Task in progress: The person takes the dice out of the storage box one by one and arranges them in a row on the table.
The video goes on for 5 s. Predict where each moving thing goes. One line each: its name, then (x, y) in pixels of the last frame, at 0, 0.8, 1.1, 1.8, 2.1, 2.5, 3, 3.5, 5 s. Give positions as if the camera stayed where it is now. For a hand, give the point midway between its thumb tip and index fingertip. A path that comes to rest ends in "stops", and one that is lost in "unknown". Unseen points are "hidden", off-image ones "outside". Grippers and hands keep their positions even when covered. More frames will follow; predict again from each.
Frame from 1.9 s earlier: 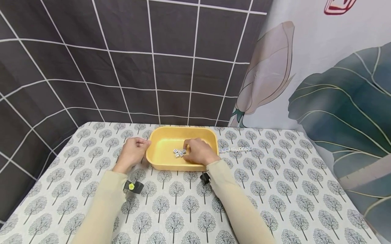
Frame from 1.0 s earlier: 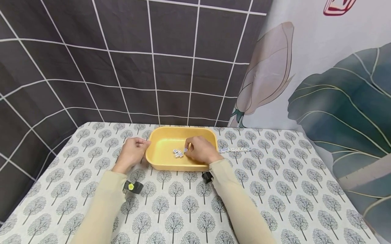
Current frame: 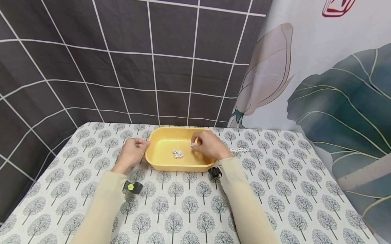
small white die: (192, 144) (201, 139) (204, 139) (213, 135) (217, 134) (222, 133) (230, 132) (238, 133) (252, 145)
right hand: (194, 148) (203, 143) (207, 141) (216, 138) (219, 137) (225, 136) (233, 135) (241, 135) (255, 144)

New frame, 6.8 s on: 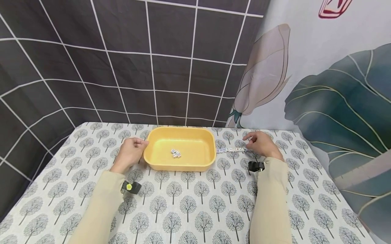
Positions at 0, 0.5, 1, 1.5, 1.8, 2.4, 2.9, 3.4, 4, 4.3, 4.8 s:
small white die: (179, 155) (179, 155) (179, 155) (179, 155) (179, 155) (179, 155) (179, 155) (179, 155) (180, 155) (182, 153) (185, 150)
right hand: (248, 143) (237, 138) (223, 137) (209, 138) (201, 142) (189, 149) (181, 157) (181, 157) (183, 157) (184, 156) (188, 153)

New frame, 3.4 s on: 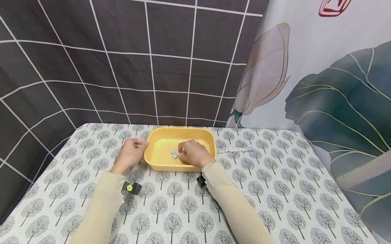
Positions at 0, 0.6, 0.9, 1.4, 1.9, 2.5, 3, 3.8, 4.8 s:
small white die: (179, 155) (180, 155) (183, 154) (186, 150) (193, 146) (202, 140) (211, 137) (224, 134) (240, 135)
right hand: (181, 157) (184, 157) (185, 156) (188, 154) (196, 148) (205, 143) (214, 139) (227, 137) (243, 138)

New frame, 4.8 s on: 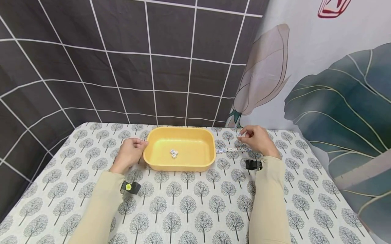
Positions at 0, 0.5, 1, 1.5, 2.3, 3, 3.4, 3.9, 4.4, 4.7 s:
small white die: (239, 135) (246, 137) (251, 143) (253, 146) stops
right hand: (242, 138) (249, 139) (254, 144) (256, 148) (257, 151) (256, 145) (249, 139) (238, 134) (225, 133) (215, 133)

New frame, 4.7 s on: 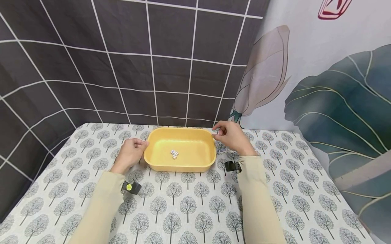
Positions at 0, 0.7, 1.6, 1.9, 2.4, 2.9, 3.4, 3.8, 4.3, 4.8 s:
small white die: (177, 154) (177, 154) (177, 154) (177, 154) (177, 155) (179, 154) (183, 151) (186, 147) (192, 143) (198, 140)
right hand: (215, 134) (197, 137) (182, 150) (178, 155) (179, 157) (182, 157) (185, 154) (189, 149) (194, 146) (200, 143)

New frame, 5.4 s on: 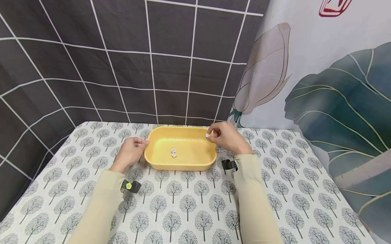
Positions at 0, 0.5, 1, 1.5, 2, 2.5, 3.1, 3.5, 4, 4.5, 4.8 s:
small white die: (208, 136) (216, 133) (224, 132) (231, 132) (240, 133) (249, 135) (257, 142) (258, 145) (257, 147) stops
right hand: (210, 138) (219, 135) (227, 135) (234, 134) (243, 135) (253, 137) (260, 144) (261, 148) (261, 150) (260, 147) (255, 142)

